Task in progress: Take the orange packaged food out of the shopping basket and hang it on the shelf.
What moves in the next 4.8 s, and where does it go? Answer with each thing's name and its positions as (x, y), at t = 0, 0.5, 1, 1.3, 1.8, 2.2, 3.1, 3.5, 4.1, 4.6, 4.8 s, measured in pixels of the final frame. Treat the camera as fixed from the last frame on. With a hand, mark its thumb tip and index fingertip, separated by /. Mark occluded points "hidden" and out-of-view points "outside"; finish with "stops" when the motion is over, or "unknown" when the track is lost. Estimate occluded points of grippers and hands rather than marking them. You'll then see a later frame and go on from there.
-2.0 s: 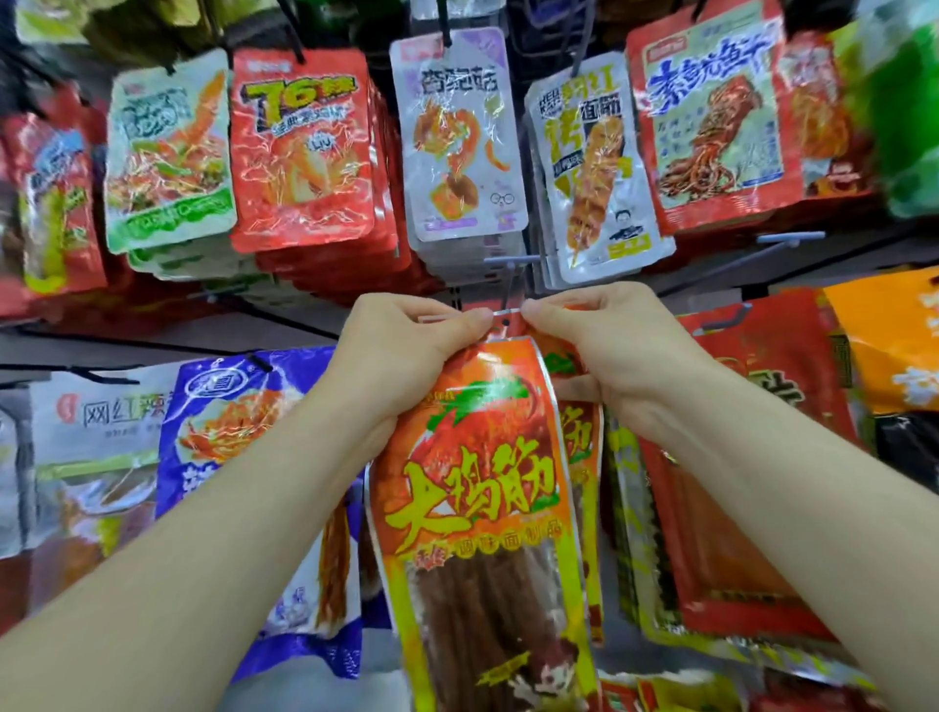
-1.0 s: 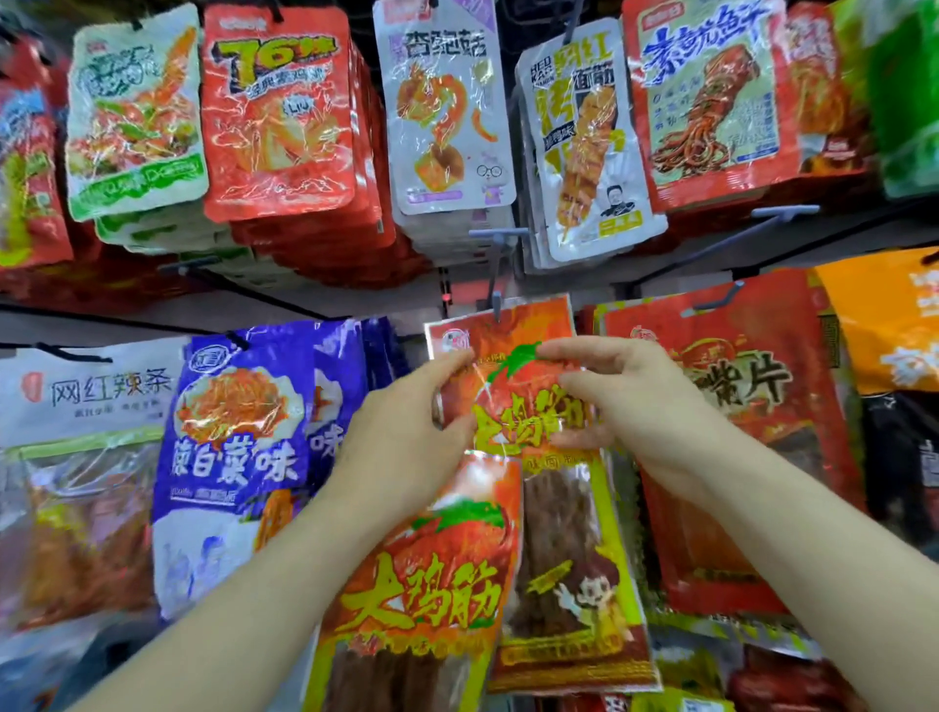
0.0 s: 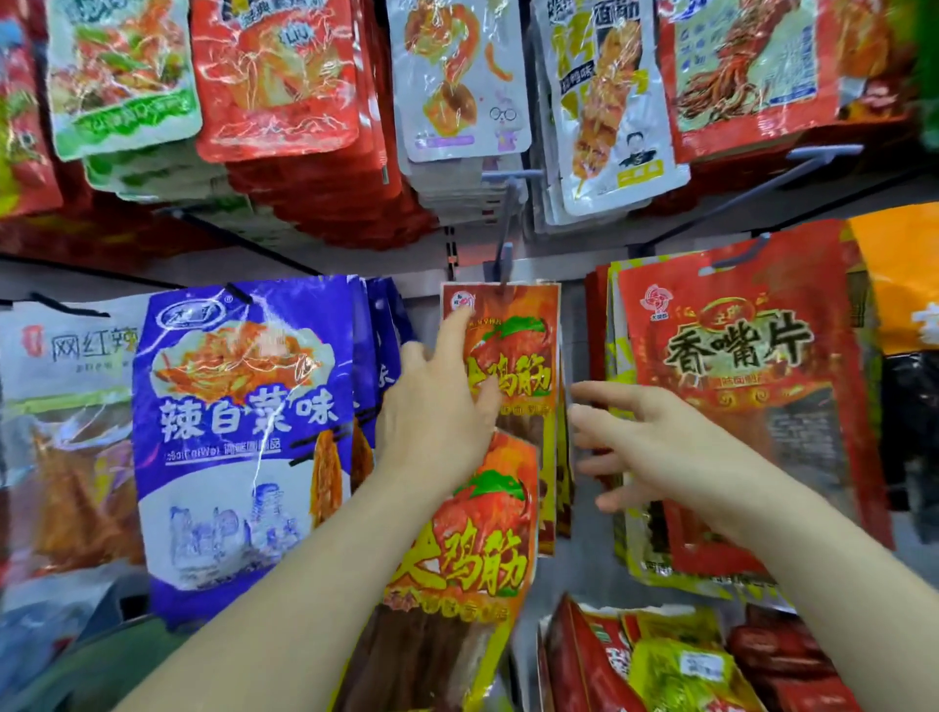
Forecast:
orange snack packet: (511, 404) (504, 323) hidden hidden hidden hidden hidden hidden hidden hidden hidden
orange snack packet: (443, 599) (451, 529) (517, 506) (526, 461) (515, 444) (524, 450) (538, 466) (527, 439) (534, 416) (540, 433) (507, 439)
left hand: (496, 368)/(472, 300) (437, 390)/(364, 278) (477, 477)/(447, 335) (471, 422)/(473, 295) (495, 386)/(477, 271) (501, 396)/(463, 260) (511, 411)/(477, 298) (495, 500)/(472, 378) (498, 469)/(479, 354) (496, 323)/(476, 259) (491, 365)/(488, 306)
right hand: (557, 410)/(563, 375) (510, 448)/(509, 447) (562, 347)/(586, 251) (523, 285)/(515, 226) (519, 274)/(517, 236) (521, 253)/(518, 253) (543, 372)/(548, 270) (551, 449)/(569, 299) (541, 327)/(551, 239) (550, 340)/(536, 261) (555, 353)/(538, 313)

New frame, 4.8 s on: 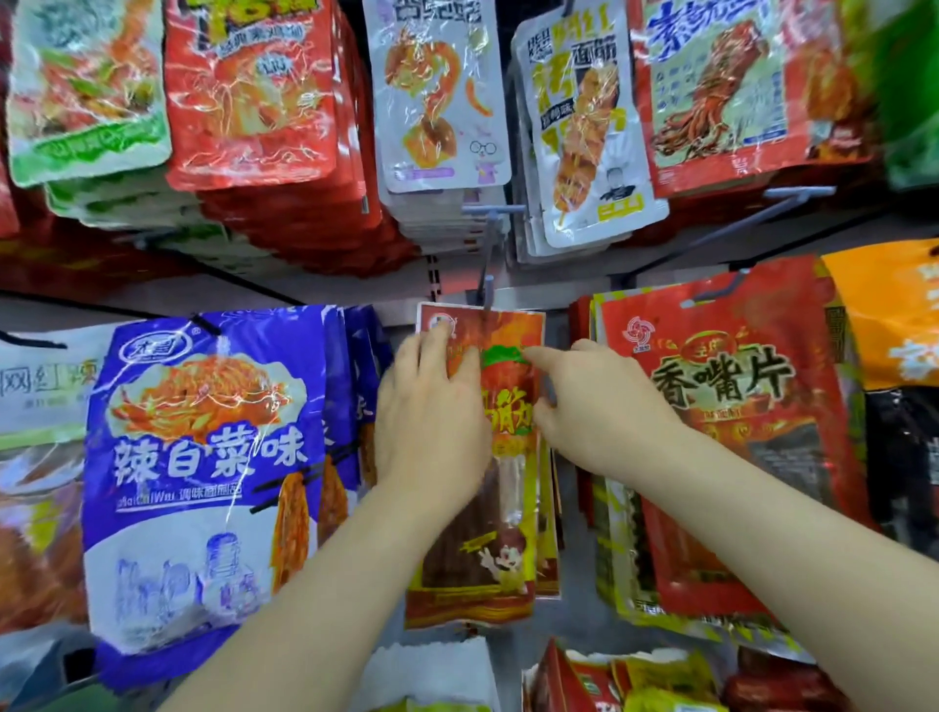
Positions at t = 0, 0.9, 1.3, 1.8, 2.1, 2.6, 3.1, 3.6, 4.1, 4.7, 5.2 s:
orange snack packet: (491, 470) (489, 446) (470, 435) stops
left hand: (473, 398)/(470, 338) (459, 450)/(463, 382) (454, 659)/(491, 669) outside unknown
right hand: (538, 387)/(520, 345) (530, 414)/(522, 380) (571, 602)/(550, 617) outside unknown

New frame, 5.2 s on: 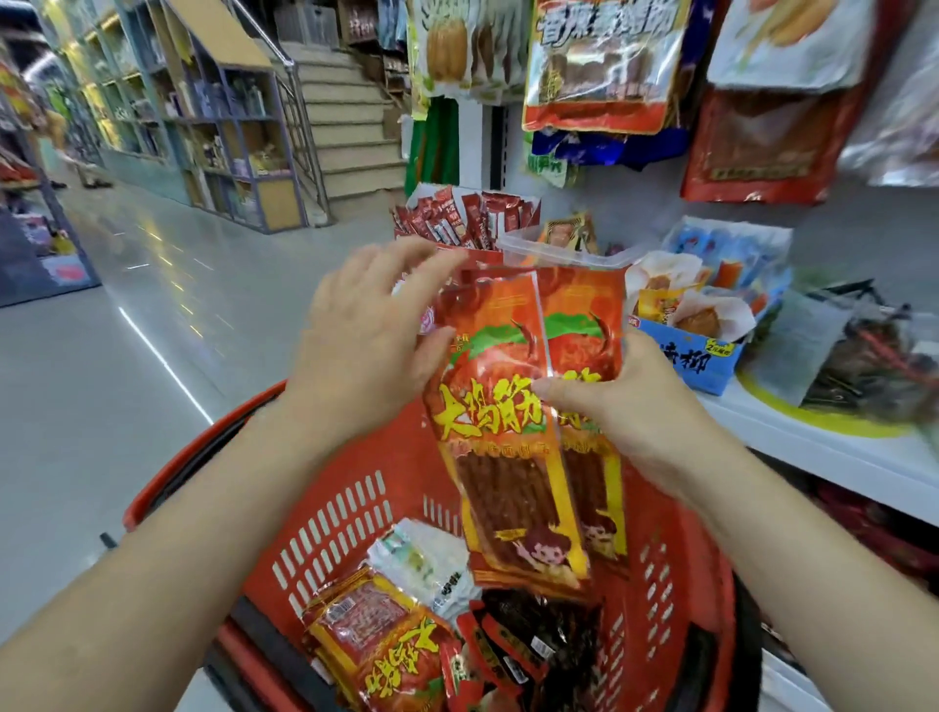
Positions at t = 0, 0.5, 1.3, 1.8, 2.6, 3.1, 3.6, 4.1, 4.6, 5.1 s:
orange snack packet: (587, 426) outside hidden hidden hidden hidden hidden hidden outside outside
orange snack packet: (502, 433) (857, 322) hidden outside outside outside outside outside outside outside
left hand: (460, 324)/(456, 246) (919, 1)/(799, 118) unknown
right hand: (527, 384)/(537, 333) outside unknown

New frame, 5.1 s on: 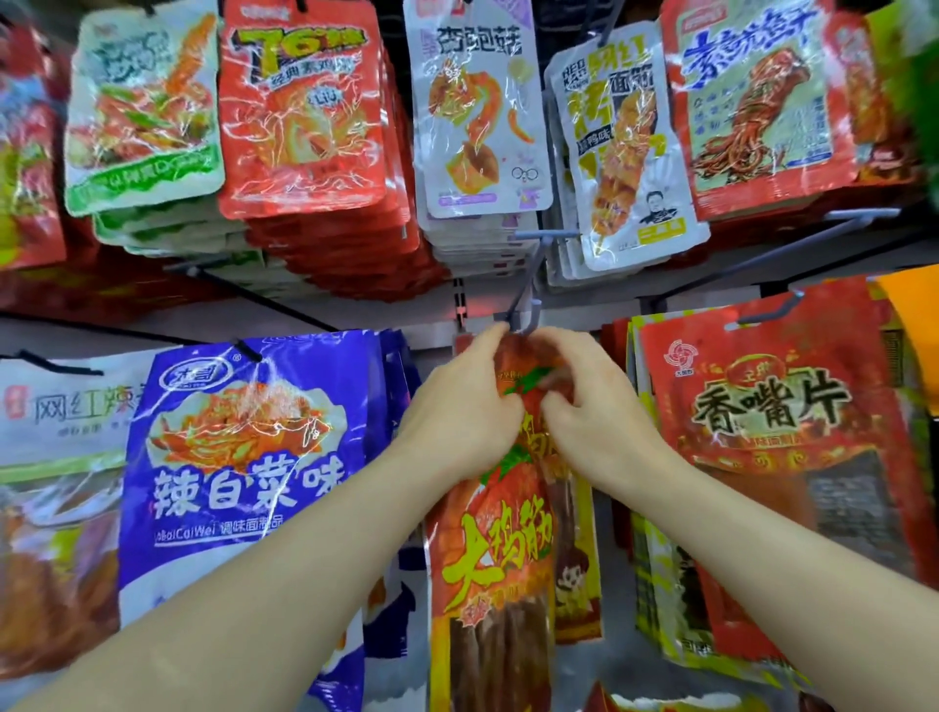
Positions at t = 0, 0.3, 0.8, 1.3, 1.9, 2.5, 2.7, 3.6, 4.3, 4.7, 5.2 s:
orange snack packet: (560, 477) (561, 495) (522, 358) hidden hidden hidden hidden hidden hidden hidden hidden
orange snack packet: (491, 580) (479, 583) (514, 580) (557, 503) (558, 502) (546, 527) (561, 543) (543, 531) (549, 523) (544, 506) (532, 482)
left hand: (513, 391)/(513, 312) (526, 404)/(530, 375) (500, 400)/(491, 398) (534, 295)/(529, 294) (529, 307)/(534, 308) (544, 431)/(513, 363) (579, 571)/(532, 428) (554, 581)/(501, 415) (527, 617)/(499, 524) (512, 588)/(496, 494) (520, 626)/(495, 513)
right hand: (554, 397)/(520, 336) (529, 403)/(520, 358) (545, 417)/(537, 419) (568, 292)/(576, 298) (565, 299)/(586, 308) (577, 352)/(604, 273) (606, 441)/(569, 349) (549, 325)/(550, 319) (557, 389)/(543, 329) (526, 396)/(519, 351) (545, 478)/(571, 405)

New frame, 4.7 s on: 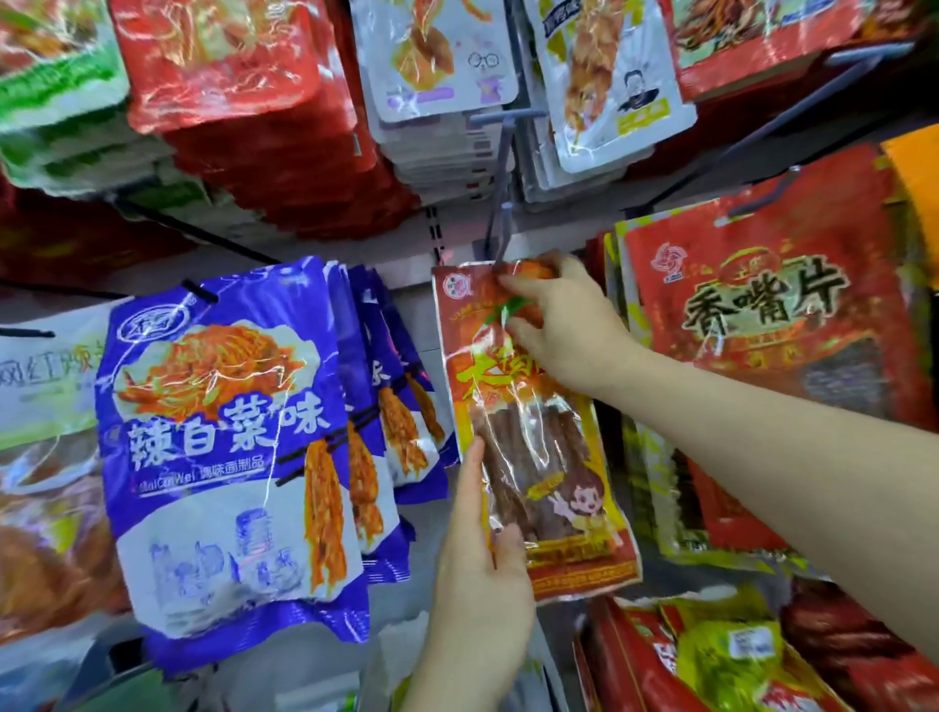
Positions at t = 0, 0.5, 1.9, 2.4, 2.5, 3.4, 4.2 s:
orange snack packet: (536, 429) (522, 408) hidden hidden hidden hidden hidden
left hand: (508, 508)/(484, 419) (521, 544)/(488, 441) unknown
right hand: (510, 323)/(501, 277) (536, 403)/(558, 328) unknown

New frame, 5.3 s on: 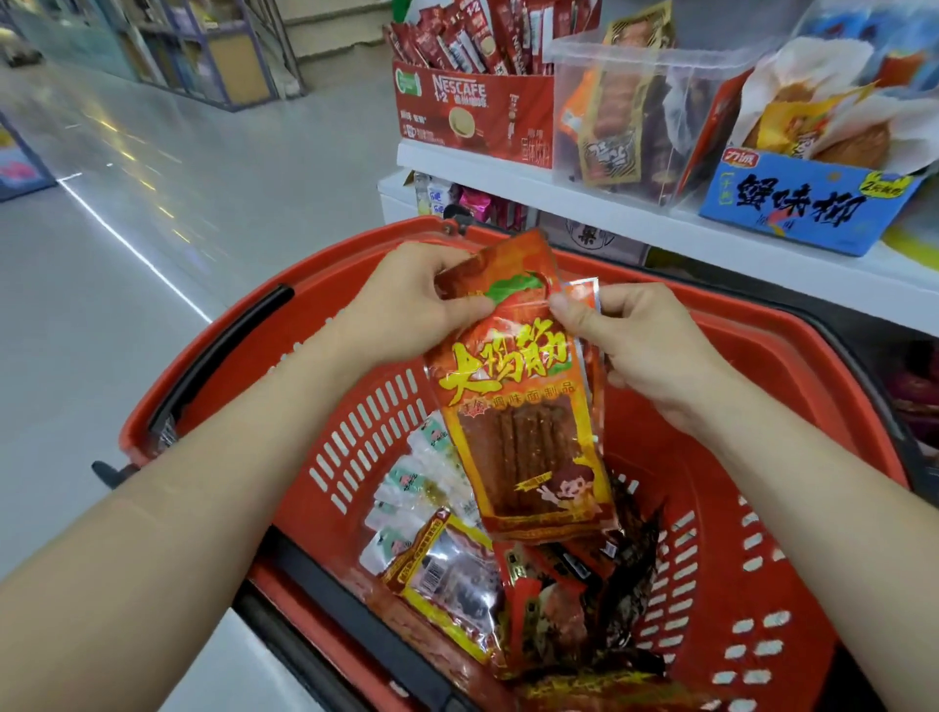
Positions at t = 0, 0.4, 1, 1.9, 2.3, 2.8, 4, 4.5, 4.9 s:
orange snack packet: (516, 389) (442, 333) (498, 412) (594, 464) (578, 459) hidden hidden hidden hidden
orange snack packet: (587, 367) (555, 331) (573, 391) hidden hidden hidden hidden hidden hidden
orange snack packet: (448, 590) (448, 590) (448, 590) (466, 570) (545, 257) (554, 308) hidden hidden hidden
left hand: (493, 304)/(494, 296) (434, 316)/(441, 292) (512, 310)/(505, 288) (468, 535)/(460, 503) (505, 267)/(498, 235) (489, 468)/(551, 414) unknown
right hand: (553, 295)/(552, 336) (604, 264)/(575, 284) (521, 332)/(524, 304) (621, 381)/(600, 356) (607, 391)/(583, 335) (580, 242)/(551, 300) unknown

